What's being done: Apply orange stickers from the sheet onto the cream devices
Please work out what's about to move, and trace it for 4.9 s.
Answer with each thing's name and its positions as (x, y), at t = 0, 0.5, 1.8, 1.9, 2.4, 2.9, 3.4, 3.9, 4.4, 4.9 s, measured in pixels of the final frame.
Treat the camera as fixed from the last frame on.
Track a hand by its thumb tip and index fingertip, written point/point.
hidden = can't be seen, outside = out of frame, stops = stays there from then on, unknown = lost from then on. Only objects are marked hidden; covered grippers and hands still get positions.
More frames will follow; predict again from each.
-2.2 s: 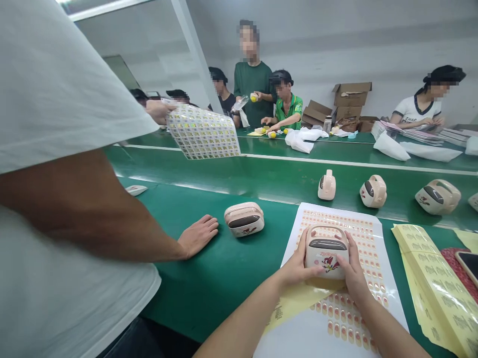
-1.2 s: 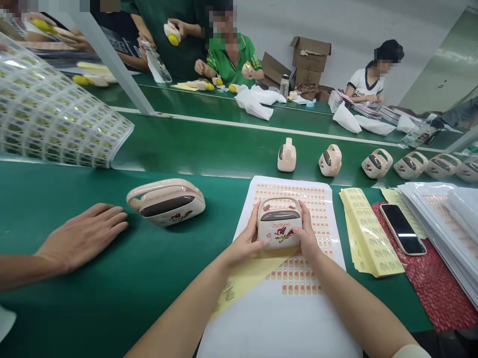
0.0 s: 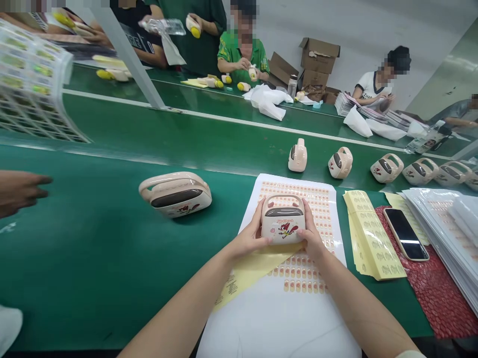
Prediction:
cream speaker with handle and cartoon print: (283, 221) (282, 220) (282, 221) (282, 221) (279, 223) (283, 231) (285, 231) (285, 223) (287, 219) (283, 220)
left hand: (275, 236)/(264, 199) (272, 234)/(264, 196) (275, 231)/(263, 197) (274, 231)/(263, 198) (284, 245)/(261, 197) (291, 250)/(283, 215) (290, 250)/(288, 223) (284, 241)/(272, 209) (287, 241)/(273, 206) (277, 228)/(271, 208)
right hand: (296, 230)/(302, 198) (293, 233)/(302, 198) (290, 235)/(302, 199) (289, 235)/(303, 199) (301, 212)/(287, 205) (301, 231)/(288, 208) (296, 235)/(287, 208) (307, 211)/(294, 211) (305, 222)/(294, 204) (293, 229)/(291, 207)

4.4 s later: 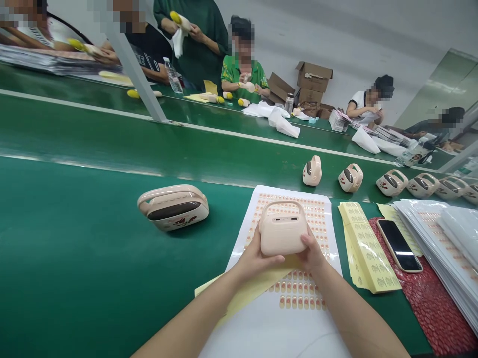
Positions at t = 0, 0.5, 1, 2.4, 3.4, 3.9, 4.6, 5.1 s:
cream speaker with handle and cartoon print: (283, 232) (279, 233) (277, 238) (281, 236) (275, 232) (259, 255) (274, 239) (269, 244)
left hand: (283, 253)/(269, 218) (274, 240)/(268, 220) (274, 238)/(264, 226) (281, 254)/(272, 216) (270, 236)/(258, 210) unknown
right hand: (301, 235)/(290, 216) (289, 242)/(287, 219) (283, 246)/(288, 220) (294, 239)/(289, 218) (288, 246)/(287, 219) (273, 274)/(282, 226) (275, 256)/(289, 224) (266, 262)/(281, 227)

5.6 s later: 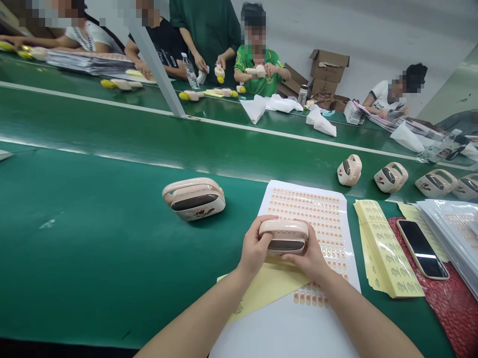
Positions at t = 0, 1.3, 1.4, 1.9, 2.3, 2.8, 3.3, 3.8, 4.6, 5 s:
cream speaker with handle and cartoon print: (285, 239) (288, 237) (288, 236) (291, 235) (294, 238) (291, 241) (289, 246) (286, 248) (290, 249) (288, 255)
left hand: (270, 230)/(275, 222) (284, 225)/(277, 209) (284, 223)/(279, 211) (277, 212)/(278, 217) (278, 216)/(280, 219) (275, 218)/(277, 223) (272, 223)/(277, 221) (275, 222)/(279, 217) (281, 223)/(284, 220) (278, 229)/(271, 235)
right hand: (282, 256)/(296, 222) (302, 251)/(305, 212) (301, 251)/(306, 212) (309, 237)/(305, 217) (319, 227)/(302, 219) unknown

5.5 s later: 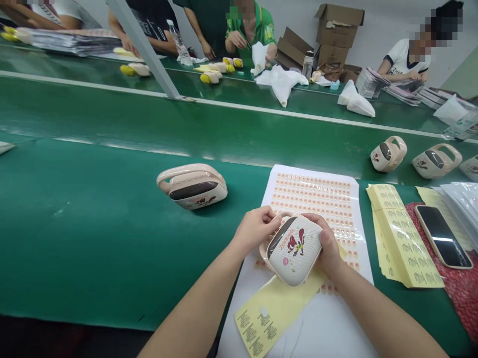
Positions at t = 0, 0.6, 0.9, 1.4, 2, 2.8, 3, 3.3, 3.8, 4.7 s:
cream speaker with handle and cartoon print: (293, 249) (293, 249) (297, 247) (308, 233) (314, 224) (322, 214) (323, 218) (324, 218) (326, 220) (314, 229)
cream speaker with handle and cartoon print: (193, 187) (193, 187) (193, 187) (193, 187) (200, 187) (264, 236) (271, 253) (281, 277) (280, 281) (215, 209)
left hand: (284, 219)/(273, 226) (286, 217)/(274, 225) (291, 213)/(290, 217) (281, 209)/(286, 208) (174, 178)/(176, 163) (239, 226)/(245, 202) (240, 240)/(249, 208) (245, 260)/(255, 220) (246, 260)/(256, 220) (192, 208)/(187, 198)
right hand: (321, 231)/(303, 218) (321, 231)/(303, 219) (333, 225)/(302, 214) (340, 219)/(298, 219) (339, 209)/(307, 210) (345, 204)/(318, 199) (342, 206)/(314, 202) (343, 207)/(310, 202) (345, 208)/(311, 203) (342, 213)/(307, 211)

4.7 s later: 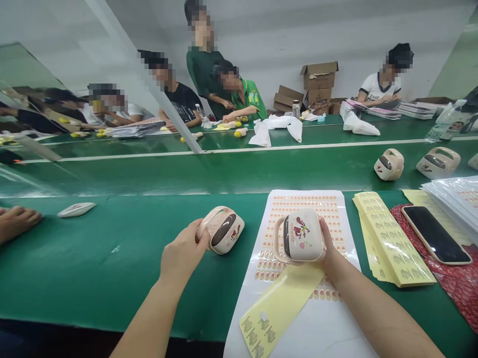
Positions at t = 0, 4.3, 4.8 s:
cream speaker with handle and cartoon print: (389, 165) (353, 181) (365, 186)
right hand: (320, 218)/(296, 222) (400, 211)/(388, 233) (399, 209)/(390, 226)

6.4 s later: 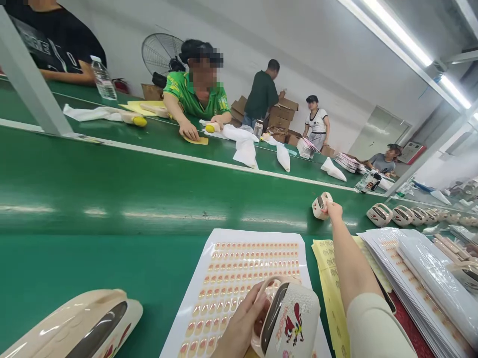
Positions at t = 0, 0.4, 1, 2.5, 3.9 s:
cream speaker with handle and cartoon print: (288, 320) (289, 321) (281, 319) (276, 349) (276, 335)
cream speaker with handle and cartoon print: (322, 206) (324, 205) (329, 215) stops
left hand: (267, 292)/(273, 281) (269, 291)/(272, 280) (261, 294)/(258, 279) (258, 297)/(258, 303) (258, 292)/(262, 290)
right hand: (325, 200)/(324, 204) (319, 213)/(323, 207) (312, 308)/(290, 268) (306, 356)/(283, 291) (305, 326)/(283, 288)

